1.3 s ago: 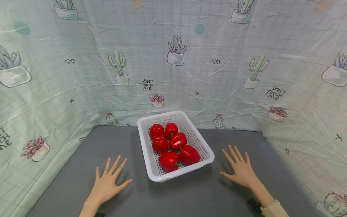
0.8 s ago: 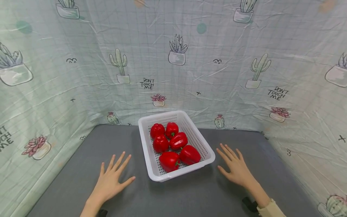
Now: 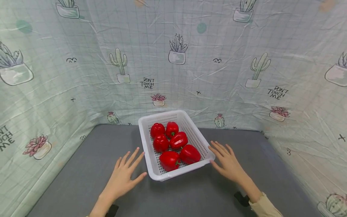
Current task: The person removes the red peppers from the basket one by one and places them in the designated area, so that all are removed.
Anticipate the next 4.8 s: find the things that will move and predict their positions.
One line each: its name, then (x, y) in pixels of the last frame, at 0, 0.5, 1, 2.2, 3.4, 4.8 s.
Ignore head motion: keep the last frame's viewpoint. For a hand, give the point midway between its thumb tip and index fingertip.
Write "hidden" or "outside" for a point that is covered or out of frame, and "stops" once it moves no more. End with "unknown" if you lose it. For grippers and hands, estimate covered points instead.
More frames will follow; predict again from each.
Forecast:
left hand: (144, 164) (150, 164) (155, 164) stops
right hand: (209, 155) (203, 153) (198, 149) (188, 148) (184, 154) (186, 154)

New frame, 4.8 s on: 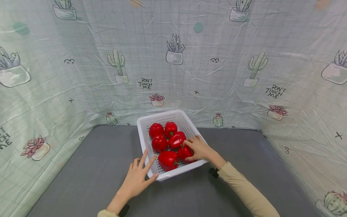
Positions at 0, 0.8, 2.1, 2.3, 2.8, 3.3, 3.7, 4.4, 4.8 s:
red bell pepper: (187, 153) (190, 149) (201, 143) (203, 142) (210, 139) (210, 138) (216, 135) stops
left hand: (156, 166) (156, 166) (155, 165) (155, 166) (156, 165) (155, 166) (155, 166) (154, 163) (150, 153)
right hand: (184, 154) (188, 151) (198, 146) (199, 145) (205, 141) (204, 140) (210, 137) (214, 133) (213, 133)

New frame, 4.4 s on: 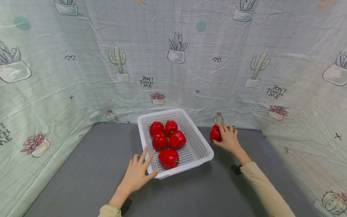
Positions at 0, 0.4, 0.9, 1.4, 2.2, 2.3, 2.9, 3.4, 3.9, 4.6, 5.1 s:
left hand: (155, 161) (150, 151) (149, 137) (148, 135) stops
right hand: (214, 133) (214, 133) (213, 131) (210, 130) (210, 131) (209, 130) (210, 131) (210, 131) (211, 130) (205, 123) (193, 117)

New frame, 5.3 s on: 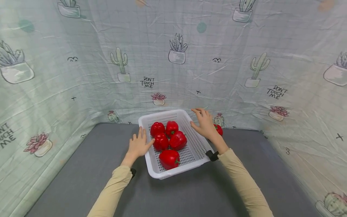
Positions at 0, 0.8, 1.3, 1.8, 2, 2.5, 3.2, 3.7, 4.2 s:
right hand: (190, 116) (178, 116) (177, 120) (174, 124) (173, 127) (170, 134) stops

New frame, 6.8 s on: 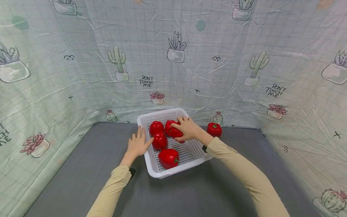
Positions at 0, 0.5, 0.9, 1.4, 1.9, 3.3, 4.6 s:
red bell pepper: (179, 133) (183, 133) (189, 134) (197, 135) (206, 134) (230, 139) (231, 132)
right hand: (173, 133) (177, 136) (183, 138) (191, 136) (200, 134) (225, 139) (228, 131)

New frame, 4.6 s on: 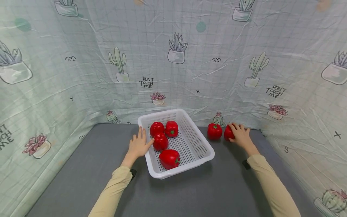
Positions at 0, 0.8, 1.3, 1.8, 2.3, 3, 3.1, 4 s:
right hand: (229, 132) (227, 133) (228, 133) (227, 132) (228, 133) (229, 133) (229, 134) (213, 135)

